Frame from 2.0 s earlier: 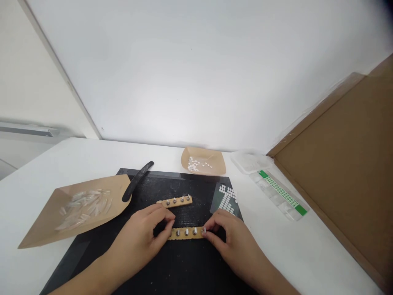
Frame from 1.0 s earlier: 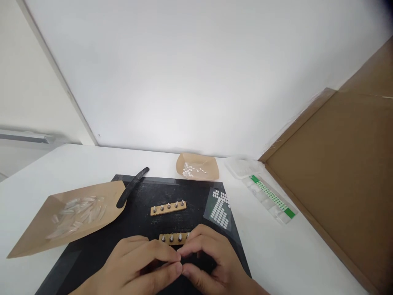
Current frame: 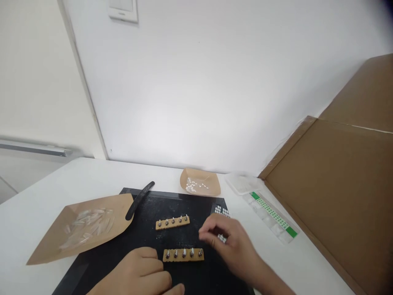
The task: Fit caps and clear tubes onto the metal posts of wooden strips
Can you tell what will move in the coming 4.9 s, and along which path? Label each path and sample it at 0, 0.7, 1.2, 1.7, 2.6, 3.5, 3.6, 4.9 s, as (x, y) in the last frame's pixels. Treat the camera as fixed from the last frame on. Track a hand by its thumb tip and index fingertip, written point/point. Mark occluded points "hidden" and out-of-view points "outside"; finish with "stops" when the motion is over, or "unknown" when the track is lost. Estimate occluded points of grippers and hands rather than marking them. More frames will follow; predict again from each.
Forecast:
clear plastic nail tip: hidden hidden hidden hidden hidden (112, 211) (109, 210) (225, 200)
left hand: (177, 292)/(181, 291) (159, 276)/(175, 253) (160, 252)/(175, 248) (174, 257)/(183, 251) (169, 249)/(177, 243) (173, 250)/(176, 244) (173, 249)/(176, 243) (184, 193)/(186, 187)
right hand: (199, 231)/(201, 236) (201, 175)/(200, 171) (187, 170)/(188, 167) (108, 210)/(108, 209) (109, 216)/(105, 217) (123, 217)/(115, 214) (125, 213)/(114, 214) (229, 202)/(226, 205)

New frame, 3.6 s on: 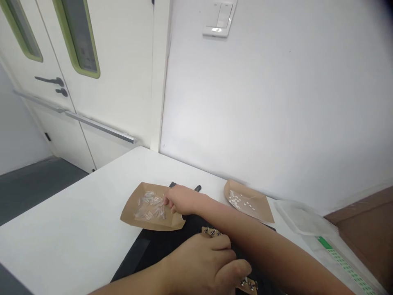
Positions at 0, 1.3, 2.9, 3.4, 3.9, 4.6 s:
small paper tray of white dots: (249, 202) (252, 203) (246, 218) stops
clear plastic nail tip: (164, 202) (299, 241) hidden (266, 293) stops
left hand: (237, 275)/(242, 270) (233, 210)/(234, 203) unknown
right hand: (176, 209)/(167, 207) (307, 246)/(300, 248) outside outside outside (275, 294)/outside

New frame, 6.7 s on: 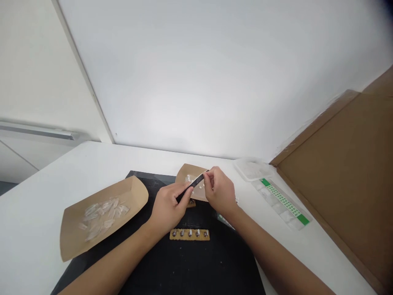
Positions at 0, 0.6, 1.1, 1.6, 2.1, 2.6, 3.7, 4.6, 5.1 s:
black curved nail file: (192, 185) (189, 190) (190, 187) (189, 186) (187, 184) (187, 183) (187, 187) (186, 175) (187, 176)
clear plastic nail tip: (204, 175) (198, 182) (196, 187) (193, 188) (192, 184) (191, 184) (195, 177) (209, 168) (199, 176)
left hand: (192, 189)/(198, 186) (192, 191)/(198, 186) (191, 190)/(196, 186) (190, 188)/(194, 184) (188, 187)/(193, 182) (187, 187)/(192, 181) (188, 190)/(195, 186) (184, 186)/(186, 170) (185, 186)/(184, 169)
right hand: (203, 177)/(204, 182) (202, 181)/(204, 189) (199, 183)/(202, 191) (199, 181)/(201, 189) (197, 179)/(199, 186) (195, 178)/(199, 187) (198, 176)/(200, 185) (211, 166)/(213, 175) (200, 177)/(202, 178)

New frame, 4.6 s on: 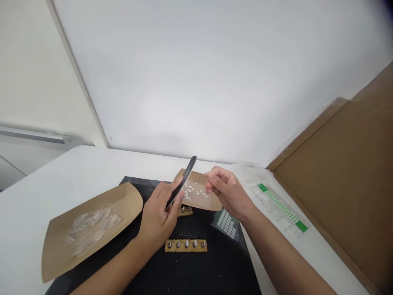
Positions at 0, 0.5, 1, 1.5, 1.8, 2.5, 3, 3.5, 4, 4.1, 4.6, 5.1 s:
black curved nail file: (182, 181) (183, 183) (186, 191) (186, 190) (186, 191) (186, 191) (186, 192) (160, 181) (155, 186) (158, 183) (155, 189) (155, 189)
clear plastic nail tip: (206, 175) (196, 183) (194, 181) (191, 188) (189, 191) (190, 189) (191, 187) (197, 185) (199, 218) (199, 221) (200, 234) (200, 243)
left hand: (180, 193)/(183, 177) (181, 193)/(180, 175) (185, 195)/(192, 195) (185, 195)/(188, 212) (186, 196)/(188, 212) (185, 196)/(185, 216) (185, 197)/(186, 216) (160, 182)/(162, 169) (155, 182)/(155, 183) (161, 184)/(163, 181) (196, 236)/(205, 232) (201, 241)/(196, 245)
right hand: (208, 172)/(211, 182) (197, 184)/(199, 185) (199, 181)/(198, 186) (195, 184)/(197, 190) (193, 185)/(196, 192) (194, 183)/(196, 190) (195, 183)/(197, 189) (199, 187)/(200, 189) (202, 220)/(201, 223) (203, 223)/(203, 227) (203, 235)/(208, 241) (192, 250)/(205, 247)

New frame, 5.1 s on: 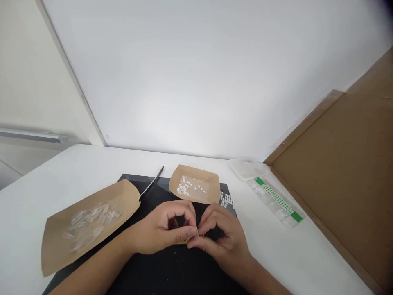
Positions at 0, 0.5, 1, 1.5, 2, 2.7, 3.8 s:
clear plastic nail tip: (196, 234) (193, 239) (183, 239) (169, 236) stops
left hand: (197, 232)/(192, 236) (196, 238)/(190, 242) (180, 198)/(175, 207) (171, 183)/(173, 191) (164, 187)/(171, 165) (167, 192)/(177, 170) (166, 192)/(173, 170)
right hand: (188, 240)/(201, 238) (184, 251)/(195, 230) (175, 251)/(188, 233) (161, 243)/(172, 232) (159, 242)/(170, 232) (161, 247)/(173, 231) (167, 235)/(172, 246)

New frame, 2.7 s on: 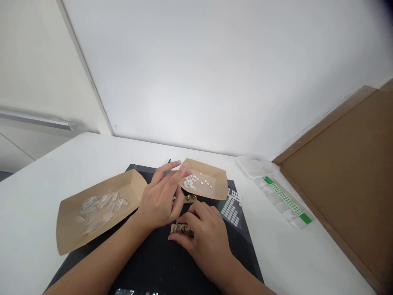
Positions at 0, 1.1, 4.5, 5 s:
clear plastic nail tip: hidden hidden (106, 207) (160, 164)
left hand: (177, 185)/(190, 164) (176, 185)/(185, 163) (187, 182)/(187, 173) (177, 181)/(181, 171)
right hand: (169, 237)/(181, 223) (176, 227)/(180, 238) (114, 205)/(121, 207) (161, 163)/(164, 160)

